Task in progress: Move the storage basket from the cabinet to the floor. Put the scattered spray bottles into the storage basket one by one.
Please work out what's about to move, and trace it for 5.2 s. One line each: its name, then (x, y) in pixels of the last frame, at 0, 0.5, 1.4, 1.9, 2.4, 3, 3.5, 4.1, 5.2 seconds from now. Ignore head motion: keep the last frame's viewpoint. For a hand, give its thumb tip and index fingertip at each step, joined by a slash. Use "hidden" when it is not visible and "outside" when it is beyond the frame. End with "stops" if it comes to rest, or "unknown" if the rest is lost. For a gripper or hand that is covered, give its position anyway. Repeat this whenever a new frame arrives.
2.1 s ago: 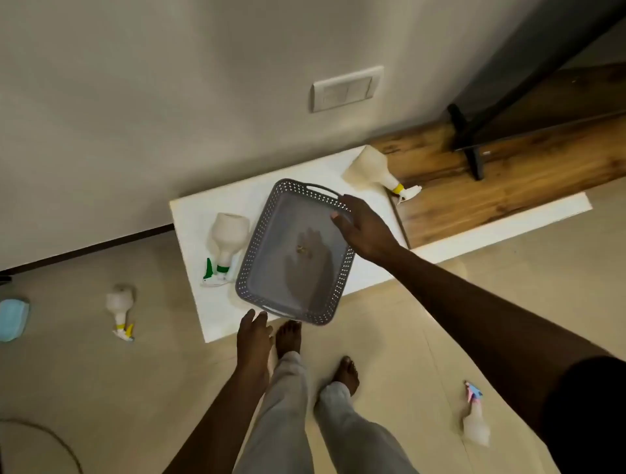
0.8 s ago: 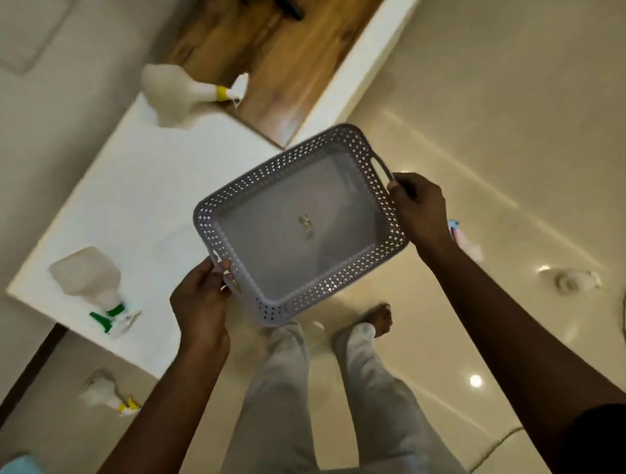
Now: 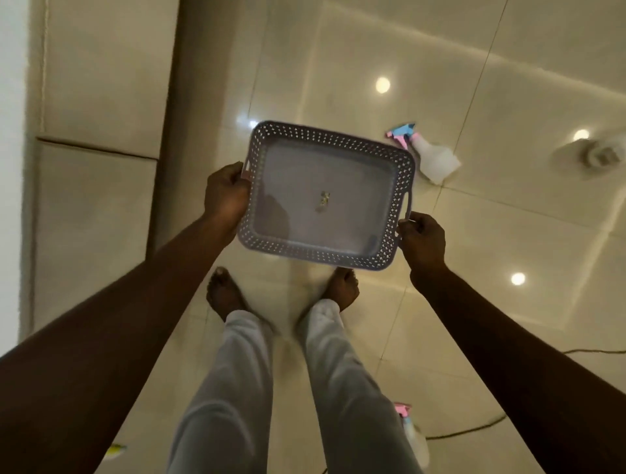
spray bottle with green collar and trigger: outside outside outside outside outside outside (113, 265) (298, 197) (296, 173)
left hand: (251, 180)/(263, 176) (273, 190)/(274, 191) (158, 229)/(142, 202) outside outside outside (15, 246)/(76, 259) (274, 182)/(280, 191) (268, 199)/(274, 197)
right hand: (404, 225)/(404, 218) (380, 221)/(385, 216) (221, 225)/(229, 206) outside outside outside (37, 261)/(96, 206) (297, 176)/(304, 182) (319, 187)/(315, 205)

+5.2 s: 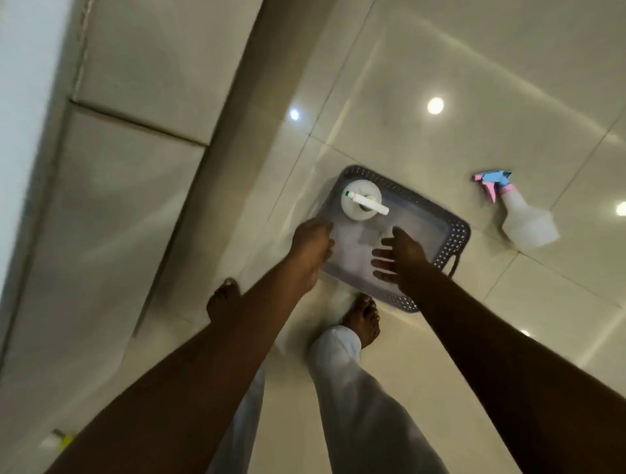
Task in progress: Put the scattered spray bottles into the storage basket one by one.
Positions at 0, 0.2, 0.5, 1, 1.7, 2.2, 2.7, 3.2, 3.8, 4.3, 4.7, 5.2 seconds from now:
spray bottle with yellow collar and white nozzle: outside outside outside outside outside outside (299, 238) (348, 254) (341, 240) stops
left hand: (329, 229)/(335, 227) (291, 239)/(297, 234) (118, 174)/(135, 154) outside outside outside (220, 228)/(237, 181) (330, 265)/(329, 242) (334, 245)/(334, 231) (323, 256)/(322, 247) (378, 294)/(385, 295) (511, 240)/(513, 241)
right hand: (390, 228)/(377, 246) (366, 253)/(351, 275) (223, 199)/(201, 218) outside outside outside (260, 279)/(335, 223) (338, 275)/(370, 246) (333, 258)/(360, 234) (347, 268)/(360, 239) (440, 275)/(446, 255) (542, 224)/(560, 213)

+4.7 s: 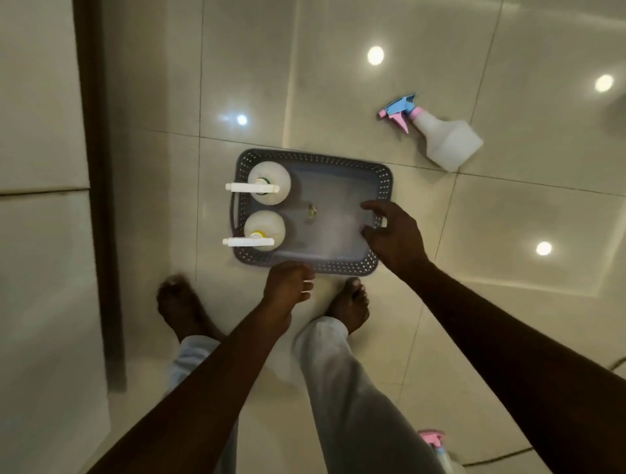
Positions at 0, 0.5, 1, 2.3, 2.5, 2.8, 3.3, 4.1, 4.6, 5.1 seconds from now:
spray bottle with blue head and pink trigger: (444, 138) (442, 136) (435, 142) (317, 189) stops
left hand: (307, 272)/(314, 270) (423, 166)/(428, 166) (446, 156)/(428, 155) (319, 219)/(300, 193) (330, 236)/(305, 210) (337, 280)/(328, 251) unknown
right hand: (362, 230)/(364, 207) (452, 136)/(471, 118) (449, 142)/(464, 132) (331, 213)/(332, 174) (332, 218)/(345, 181) (344, 265)/(361, 232) unknown

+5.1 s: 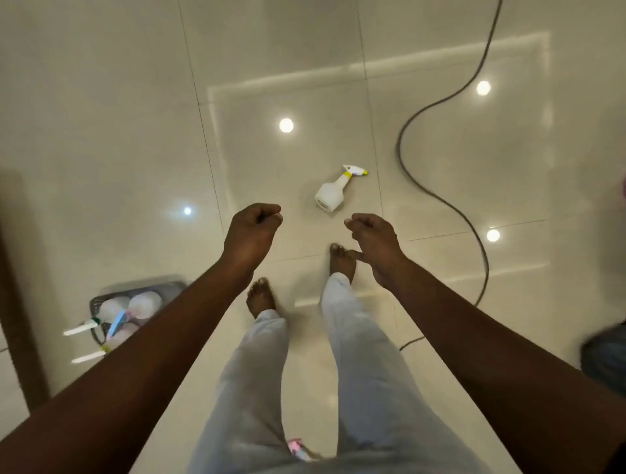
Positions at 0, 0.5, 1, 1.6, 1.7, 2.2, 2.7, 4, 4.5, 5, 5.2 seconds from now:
spray bottle with yellow collar and yellow nozzle: (334, 192) (334, 192) (333, 194) (240, 240) (215, 255) (126, 346) (138, 355) (145, 340) stops
left hand: (279, 218)/(281, 212) (316, 190)/(311, 185) (325, 194)/(317, 190) (236, 255)/(221, 246) (206, 270)/(196, 263) (120, 367)/(111, 359) (129, 373)/(129, 369) (139, 371)/(139, 371) outside outside outside
right hand: (347, 223)/(350, 220) (341, 192)/(344, 193) (329, 184)/(333, 187) (231, 234)/(236, 228) (205, 252)/(207, 244) (115, 360)/(105, 344) (137, 363)/(123, 354) (146, 354)/(134, 345) outside outside outside

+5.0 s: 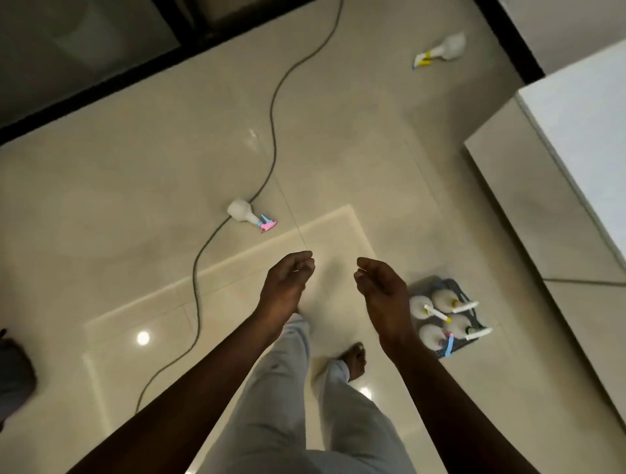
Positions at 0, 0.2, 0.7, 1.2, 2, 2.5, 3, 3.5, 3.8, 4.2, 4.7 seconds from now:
spray bottle with pink head and blue trigger: (246, 213) (246, 213) (246, 213) (246, 213) (246, 210) (248, 197) (276, 186) (352, 244) (388, 289) (406, 318) (406, 318)
left hand: (311, 268)/(314, 257) (252, 261)/(256, 250) (162, 217)/(167, 210) (181, 180)/(186, 176) (237, 199)/(239, 194) (234, 196)/(240, 184) (257, 189)/(271, 170) (344, 237)/(351, 227) (379, 280)/(389, 271) (396, 304)/(403, 304) (409, 309)/(402, 311)
right hand: (359, 277)/(357, 263) (308, 268)/(306, 254) (228, 223)/(230, 214) (238, 191)/(229, 192) (250, 209)/(246, 218) (254, 194)/(253, 197) (283, 181)/(288, 187) (357, 243)/(363, 248) (391, 289)/(400, 298) (406, 317)/(416, 325) (403, 317)/(411, 324)

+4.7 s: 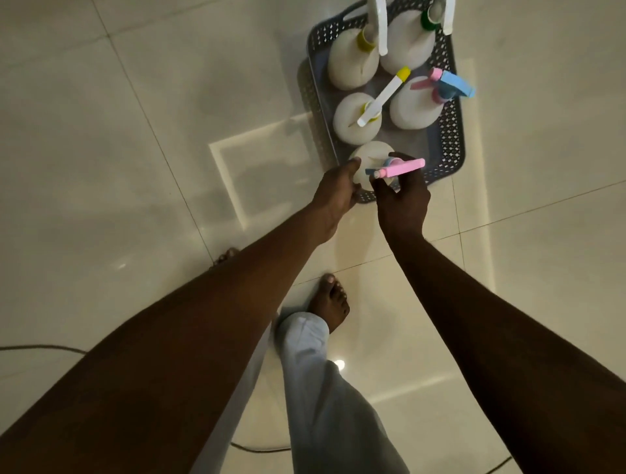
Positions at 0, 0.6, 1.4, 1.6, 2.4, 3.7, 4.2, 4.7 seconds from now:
spray bottle with pink head and blue trigger: (375, 165) (375, 167) (439, 344) (439, 344) hidden hidden hidden hidden
right hand: (373, 175)/(389, 159) (369, 188)/(386, 163) unknown

